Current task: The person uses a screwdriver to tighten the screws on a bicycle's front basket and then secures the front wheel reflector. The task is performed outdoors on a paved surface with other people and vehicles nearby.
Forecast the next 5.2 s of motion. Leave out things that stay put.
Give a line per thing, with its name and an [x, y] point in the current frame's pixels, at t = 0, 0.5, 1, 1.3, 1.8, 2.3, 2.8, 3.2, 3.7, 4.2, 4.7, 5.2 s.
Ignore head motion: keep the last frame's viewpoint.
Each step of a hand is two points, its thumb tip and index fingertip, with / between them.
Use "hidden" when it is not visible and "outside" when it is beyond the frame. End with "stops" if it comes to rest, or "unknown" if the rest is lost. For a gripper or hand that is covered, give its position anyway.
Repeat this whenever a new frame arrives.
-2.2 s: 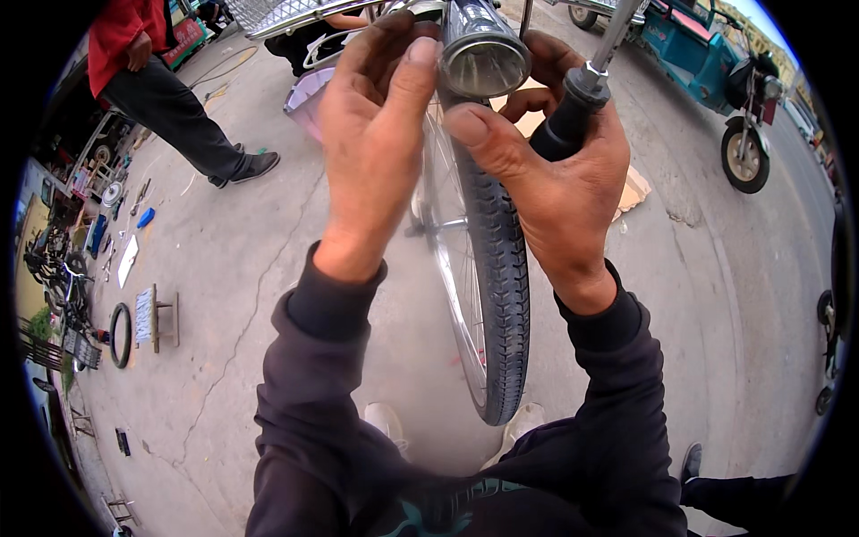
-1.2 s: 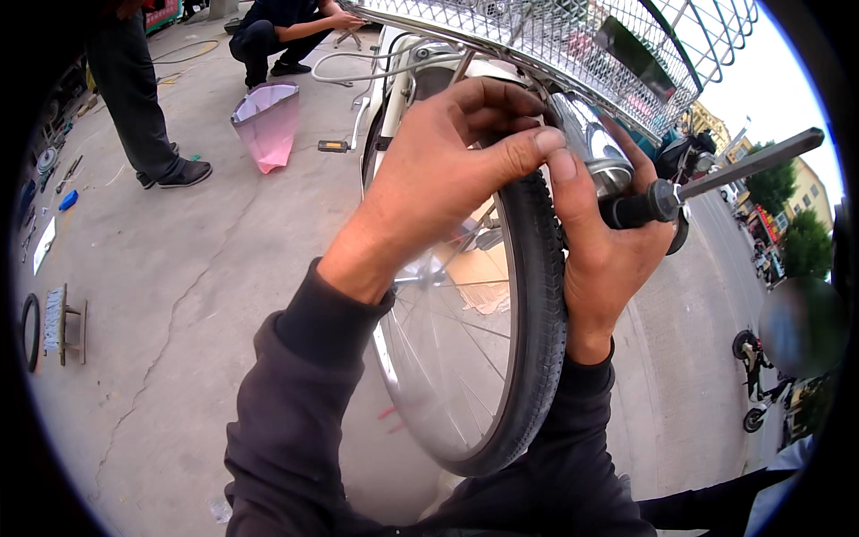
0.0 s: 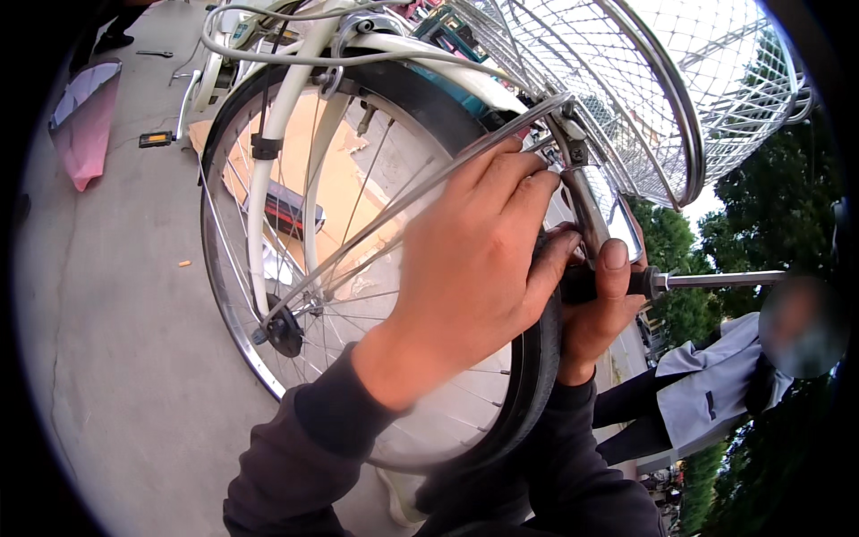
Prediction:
black-handled screwdriver: [654, 282] [642, 281] [605, 269] [594, 215] [515, 176] [534, 171] [587, 233] [550, 216] [591, 222] [582, 216] [585, 215] [567, 176]
chrome bicycle headlight: [600, 215] [600, 222] [569, 220] [552, 204] [570, 220] [542, 218] [550, 204] [531, 195] [558, 205] [557, 209] [560, 213] [546, 201]
left hand: [560, 235]/[554, 181] [555, 275]/[554, 179] [554, 283]/[562, 152] [540, 280]/[539, 139] [537, 265]/[550, 137] [527, 269]/[536, 148] [533, 255]/[562, 153] [533, 276]/[579, 177] [522, 281]/[578, 185] [528, 279]/[580, 189] [529, 280]/[583, 191] [525, 276]/[570, 190]
right hand: [614, 241]/[607, 199] [593, 256]/[594, 202] [611, 263]/[555, 234] [592, 215]/[575, 207] [518, 190]/[504, 172] [532, 189]/[515, 175] [575, 217]/[555, 195] [551, 196]/[514, 161] [580, 213]/[564, 158] [554, 219]/[568, 154] [563, 216]/[570, 154] [574, 156]/[545, 130]

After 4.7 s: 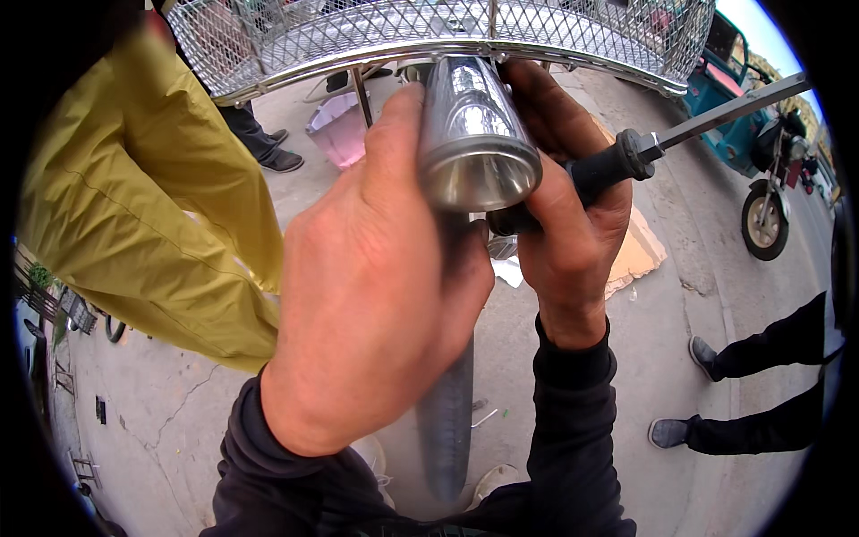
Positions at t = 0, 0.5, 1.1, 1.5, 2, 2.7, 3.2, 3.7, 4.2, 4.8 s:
black-handled screwdriver: [634, 154] [592, 103] [587, 89] [588, 91] [585, 86] [588, 88] [588, 86] [589, 88] [586, 88] [574, 83]
chrome bicycle headlight: [475, 137] [442, 128] [443, 127] [447, 130] [453, 128] [458, 130] [474, 122] [477, 123] [474, 124] [450, 119]
left hand: [453, 224]/[423, 97] [461, 222]/[412, 105] [442, 218]/[409, 139] [436, 222]/[407, 148] [436, 225]/[413, 134] [438, 225]/[412, 134] [438, 226]/[409, 119] [433, 228]/[405, 123] [427, 231]/[402, 127] [460, 229]/[412, 112]
right hand: [524, 145]/[531, 67] [505, 65]/[493, 60] [490, 62]/[475, 63] [488, 61]/[476, 62] [488, 54]/[471, 57] [489, 55]/[469, 64] [489, 56]/[471, 63] [488, 57]/[470, 62] [487, 57]/[467, 62] [484, 46]/[463, 60]

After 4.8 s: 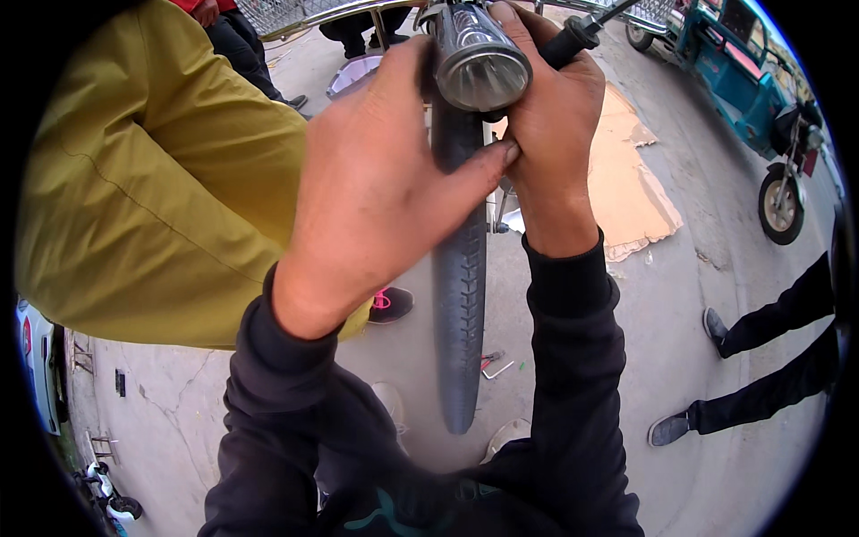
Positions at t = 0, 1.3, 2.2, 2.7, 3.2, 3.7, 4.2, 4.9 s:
black-handled screwdriver: [580, 34] [611, 99] [608, 92] [574, 86] [561, 98] [569, 97] [655, 111] [726, 200]
chrome bicycle headlight: [478, 58] [464, 51] [464, 53] [448, 46] [437, 46] [415, 54] [435, 56] [435, 56]
left hand: [489, 144]/[448, 49] [421, 78]/[432, 12] [459, 98]/[414, 14] [399, 89]/[399, 35] [368, 88]/[391, 39] [388, 86]/[393, 21] [328, 99]/[367, 46] [317, 155]/[348, 170]
right hand: [504, 3]/[487, 15] [508, 85]/[505, 37] [520, 72]/[500, 35] [492, 83]/[475, 40] [473, 87]/[464, 44] [464, 88]/[459, 52] [627, 69]/[573, 50] [746, 181]/[728, 182]

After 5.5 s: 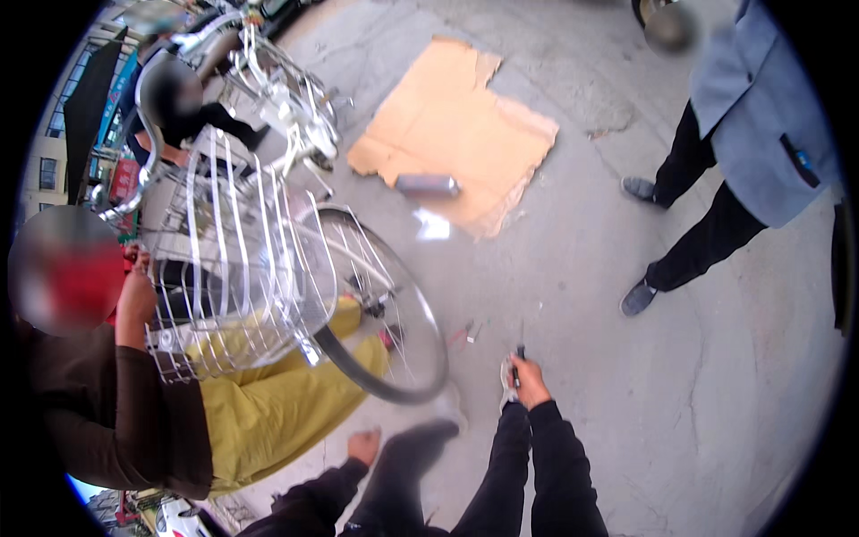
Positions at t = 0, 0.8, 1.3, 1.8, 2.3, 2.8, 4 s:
black-handled screwdriver: [519, 356] [647, 409] [668, 286] [691, 124] [564, 7] [616, 19] outside
left hand: [378, 429]/[374, 443] [446, 424]/[455, 413] [449, 252]/[448, 263] [453, 172]/[451, 186] [435, 162]/[435, 175] [418, 150]/[419, 165] [331, 50]/[336, 60]
right hand: [511, 356]/[511, 363] [637, 419]/[642, 425] [665, 290]/[675, 298] [693, 130]/[705, 135] [564, 9]/[576, 14] [619, 19]/[631, 23] outside

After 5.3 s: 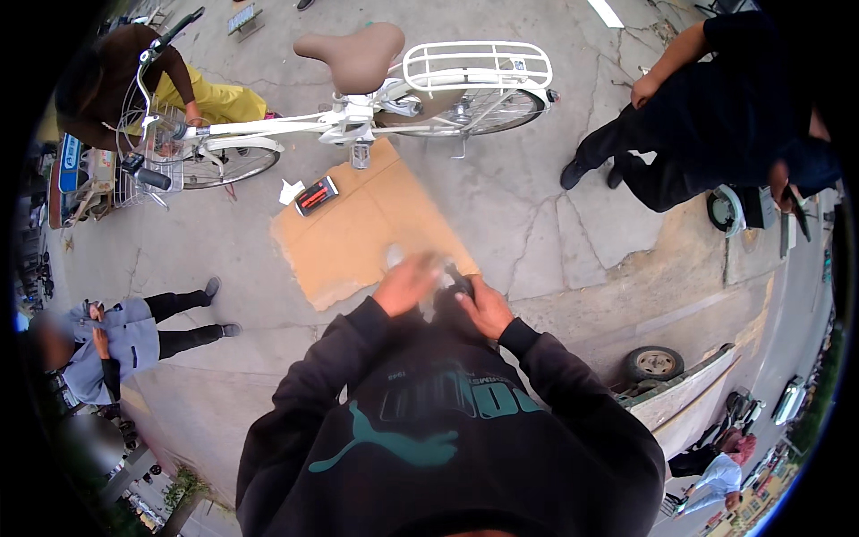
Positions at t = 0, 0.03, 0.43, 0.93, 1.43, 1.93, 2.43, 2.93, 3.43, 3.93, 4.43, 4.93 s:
black-handled screwdriver: [459, 281] [461, 272] [488, 325] [453, 365] [429, 328] [432, 331] [419, 324] [404, 309] [416, 311] [480, 328] [448, 408] [439, 408]
left hand: [429, 267]/[427, 253] [427, 266]/[422, 249] [378, 118]/[367, 100] [392, 103]/[368, 98] [386, 103]/[363, 101] [386, 103]/[360, 97] [385, 101]/[359, 96] [386, 99]/[359, 92] [387, 112]/[368, 100] [407, 262]/[406, 254] [389, 207]/[389, 202] unknown
right hand: [462, 296]/[470, 285] [467, 293]/[476, 284] [476, 341]/[488, 348] [445, 372]/[447, 383] [421, 337]/[425, 347] [423, 340]/[427, 349] [415, 334]/[424, 336] [407, 322]/[414, 318] [413, 311]/[424, 315] [474, 338]/[482, 353] [432, 400]/[429, 404] [427, 404]/[425, 409]

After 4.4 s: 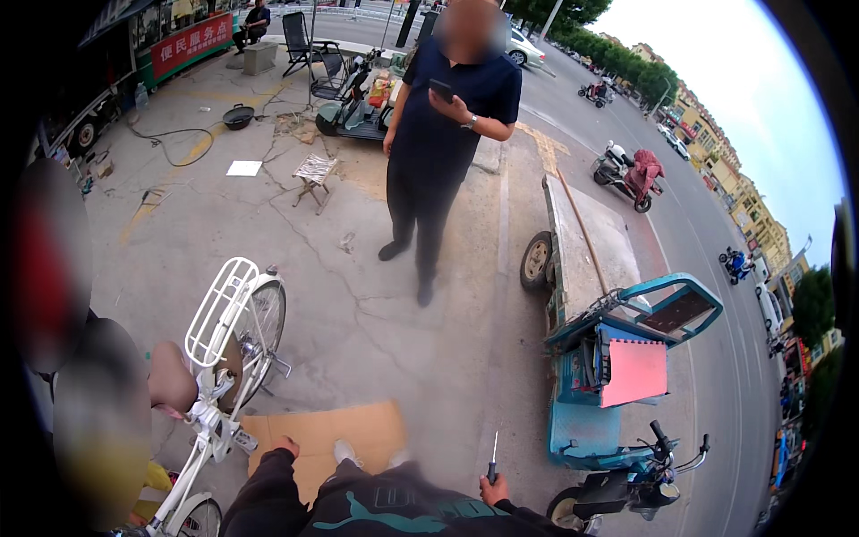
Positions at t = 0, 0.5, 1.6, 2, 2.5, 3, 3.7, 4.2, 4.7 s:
black-handled screwdriver: [493, 465] [499, 473] outside [518, 515] [458, 508] outside outside outside outside
left hand: [294, 444]/[291, 442] [547, 298]/[558, 234] [423, 376]/[417, 372] [517, 470]/[514, 461] [503, 500]/[483, 504] [409, 452]/[413, 445] [350, 458]/[334, 440] [253, 421]/[227, 407] [331, 515]/[326, 516]
right hand: [479, 476]/[484, 480] [490, 483]/[496, 486] outside [505, 520]/[508, 524] [443, 508]/[457, 503] outside outside outside outside

